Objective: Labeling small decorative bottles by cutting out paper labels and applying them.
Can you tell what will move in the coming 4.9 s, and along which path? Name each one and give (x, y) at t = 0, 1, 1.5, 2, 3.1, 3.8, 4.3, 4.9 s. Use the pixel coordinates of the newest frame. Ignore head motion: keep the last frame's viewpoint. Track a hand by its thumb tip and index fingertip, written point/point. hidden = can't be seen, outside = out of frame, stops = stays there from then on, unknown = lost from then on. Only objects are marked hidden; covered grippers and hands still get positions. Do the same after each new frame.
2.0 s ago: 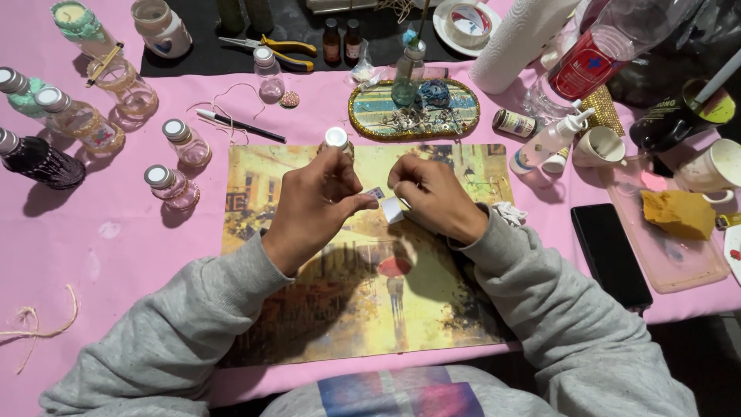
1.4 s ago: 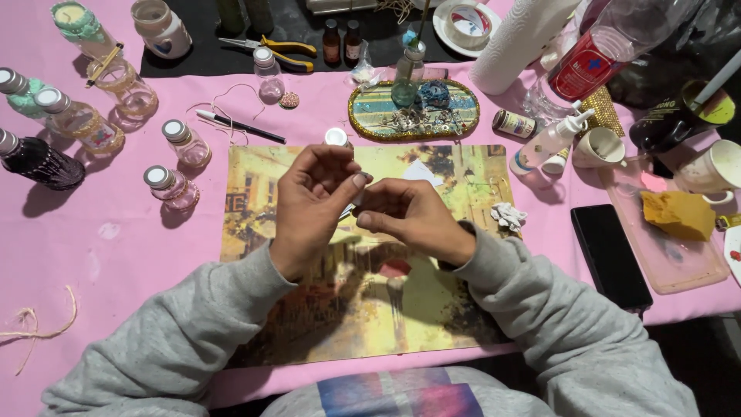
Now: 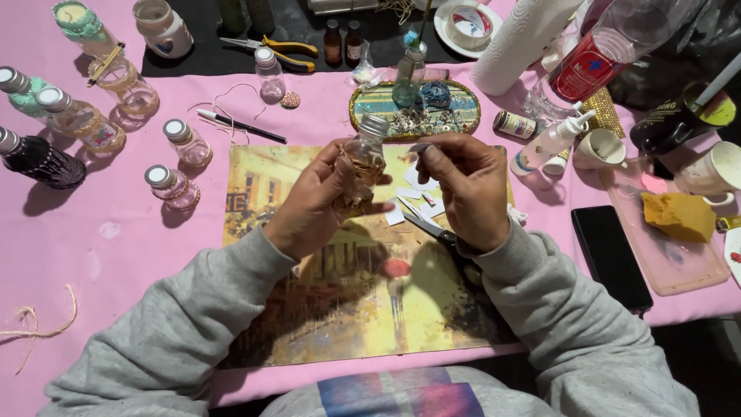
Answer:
small decorated glass bottle with silver cap: (362, 164) (383, 174) (383, 165) stops
small printed paper label: (419, 148) (429, 155) (430, 158) (432, 157) (386, 198) (384, 194) stops
left hand: (342, 161)/(368, 146) (352, 180)/(396, 170) (384, 211)/(379, 159) (378, 214)/(370, 165) (382, 216)/(372, 175) (364, 192)/(373, 178) (360, 188)/(373, 174) (357, 187)/(370, 174)
right hand: (431, 153)/(423, 144) (445, 161)/(449, 153) (444, 162)/(448, 154) (443, 159)/(452, 150) (402, 198)/(412, 184) (406, 193)/(409, 176) (402, 189)/(411, 169) (403, 188)/(411, 166)

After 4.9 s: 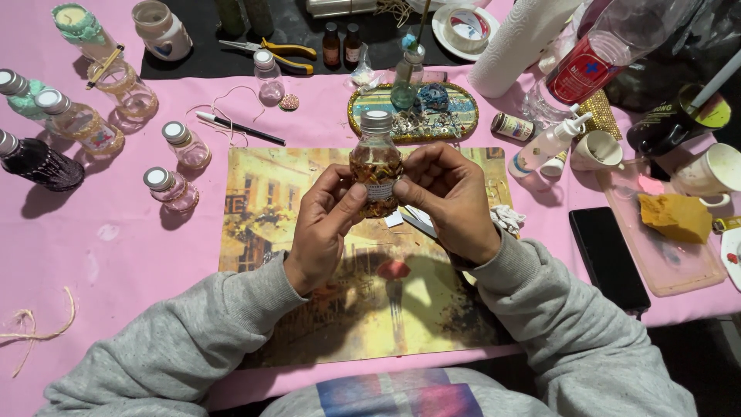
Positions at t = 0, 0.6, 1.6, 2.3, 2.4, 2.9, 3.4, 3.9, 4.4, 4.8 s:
small decorated glass bottle with silver cap: (376, 167) (374, 157) (363, 166) (366, 175) (366, 176) (368, 177) (370, 182) (368, 180) (371, 180) (377, 181)
small printed paper label: (381, 192) (380, 185) (419, 169) (409, 178) (408, 178) (396, 195) (385, 209) (398, 195) (381, 209) (386, 208)
left hand: (356, 187)/(369, 174) (370, 189)/(362, 163) (346, 182)/(387, 160) (383, 211)/(386, 178) (382, 213)/(385, 178) (385, 219)/(387, 172) (394, 231)/(387, 173) (392, 240)/(388, 169) (386, 227)/(388, 173) (369, 201)/(388, 168)
right hand: (401, 188)/(409, 166) (396, 187)/(407, 166) (438, 162)/(438, 155) (428, 172)/(429, 169) (428, 171)/(430, 167) (415, 187)/(417, 181) (402, 198)/(407, 190) (417, 184)/(415, 177) (400, 198)/(404, 196) (403, 197)/(411, 190)

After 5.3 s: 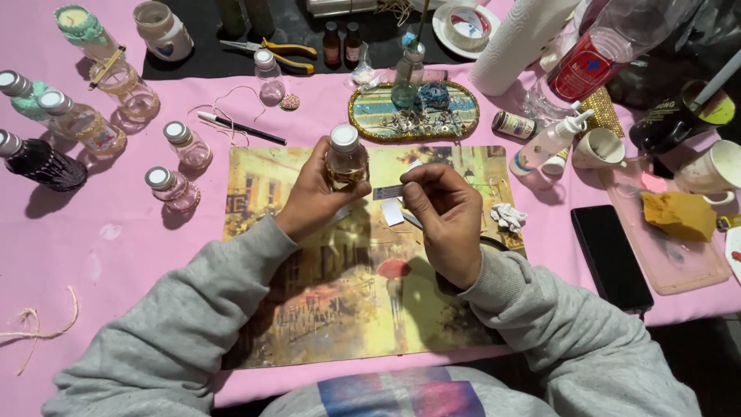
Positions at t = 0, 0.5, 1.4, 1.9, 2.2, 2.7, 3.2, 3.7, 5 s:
small printed paper label: (388, 192) (377, 185) (384, 211) (385, 218) (387, 217) (385, 219) (385, 219) (384, 218) (383, 225)
left hand: (370, 190)/(359, 148) (362, 198)/(340, 147) (373, 205)/(379, 198) (375, 208)/(381, 207) (376, 208)/(382, 206) (376, 210)/(382, 209) (375, 210)/(381, 208) (375, 208)/(381, 207) (375, 215)/(381, 215)
right hand: (407, 188)/(407, 180) (398, 191)/(399, 179) (400, 209)/(391, 197) (400, 214)/(392, 202) (401, 214)/(393, 201) (399, 215)/(393, 205) (399, 214)/(393, 204) (398, 214)/(392, 204) (397, 221)/(392, 213)

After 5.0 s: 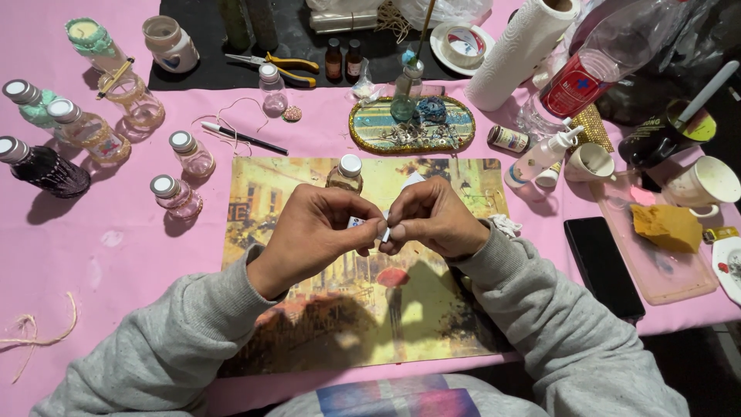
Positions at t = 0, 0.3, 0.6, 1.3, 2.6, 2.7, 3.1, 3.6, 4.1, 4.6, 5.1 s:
small decorated glass bottle with silver cap: (345, 175) (345, 175) (345, 175) (345, 175) (345, 175) (345, 175) (344, 185) (368, 178) (376, 195) stops
small printed paper label: (386, 234) (386, 235) (385, 237) (381, 230) (369, 210) (368, 211) (417, 148) (422, 157) (424, 169) (423, 164) (408, 166)
left hand: (379, 225)/(384, 225) (380, 226)/(384, 226) (379, 228)/(385, 226) (376, 220)/(379, 219) (369, 215)/(377, 180) (369, 219)/(375, 183) (351, 224)/(332, 154) (360, 189)/(379, 162) (390, 232)/(393, 190) (384, 232)/(398, 195) (383, 242)/(400, 207)
right hand: (399, 230)/(394, 223) (399, 232)/(395, 223) (399, 233)/(395, 224) (391, 228)/(409, 211) (380, 208)/(385, 203) (382, 207)/(388, 204) (435, 148)/(430, 155) (441, 162)/(433, 161) (443, 167)/(439, 171) (442, 164)/(435, 165) (405, 196)/(420, 164)

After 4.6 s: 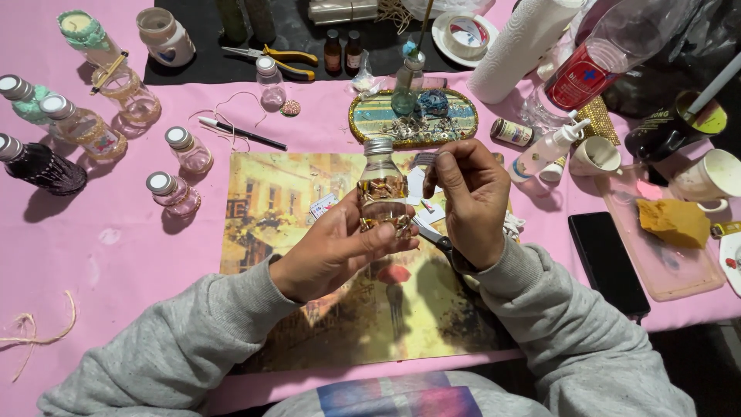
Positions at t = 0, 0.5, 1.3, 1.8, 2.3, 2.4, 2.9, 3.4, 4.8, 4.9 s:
small decorated glass bottle with silver cap: (382, 189) (378, 193) (381, 189) (382, 188) (382, 186) (381, 186) (388, 196) (395, 202) (389, 205) (388, 203)
small printed paper label: (425, 159) (410, 161) (385, 216) (384, 213) (388, 213) (388, 213) (391, 228) (398, 233) (398, 234) (391, 234)
left hand: (385, 229)/(399, 191) (384, 239)/(401, 203) (393, 245)/(393, 179) (380, 220)/(392, 173) (375, 211)/(393, 174) (375, 212)/(393, 174) (376, 226)/(395, 173) (383, 233)/(402, 184) (380, 222)/(390, 167) (361, 213)/(392, 171)
right hand: (445, 158)/(438, 160) (407, 192)/(423, 159) (407, 214)/(412, 213) (406, 210)/(408, 212) (407, 208)/(410, 210) (403, 211)/(411, 211) (406, 224)/(413, 194) (431, 191)/(429, 166) (416, 214)/(405, 133) (407, 220)/(396, 138)

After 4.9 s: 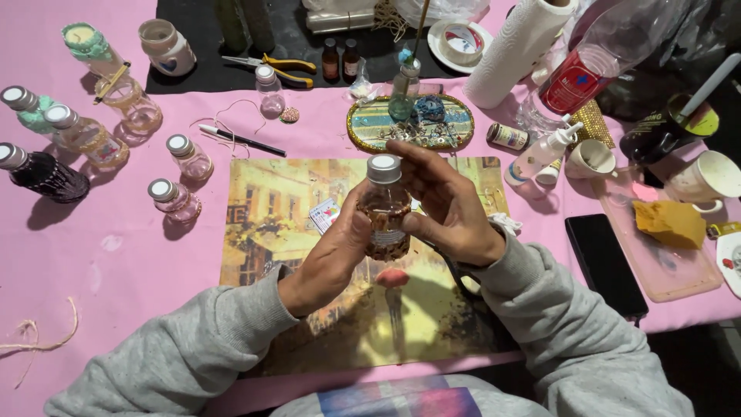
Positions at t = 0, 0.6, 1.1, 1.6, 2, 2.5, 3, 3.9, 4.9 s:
small decorated glass bottle with silver cap: (384, 207) (378, 204) (379, 208) (356, 200) (354, 206) (354, 216) (354, 223) (373, 225) (362, 205)
left hand: (358, 217)/(389, 177) (366, 213)/(384, 175) (384, 233)/(385, 178) (374, 225)/(368, 173) (380, 233)/(379, 190) (386, 247)/(383, 210) (386, 244)/(381, 210) (404, 249)/(391, 180) (368, 199)/(373, 176)
right hand: (404, 224)/(392, 144) (395, 220)/(389, 160) (397, 231)/(392, 162) (382, 260)/(373, 179) (382, 250)/(355, 209) (376, 264)/(359, 222) (364, 290)/(352, 214) (361, 271)/(358, 214) (364, 265)/(349, 218)

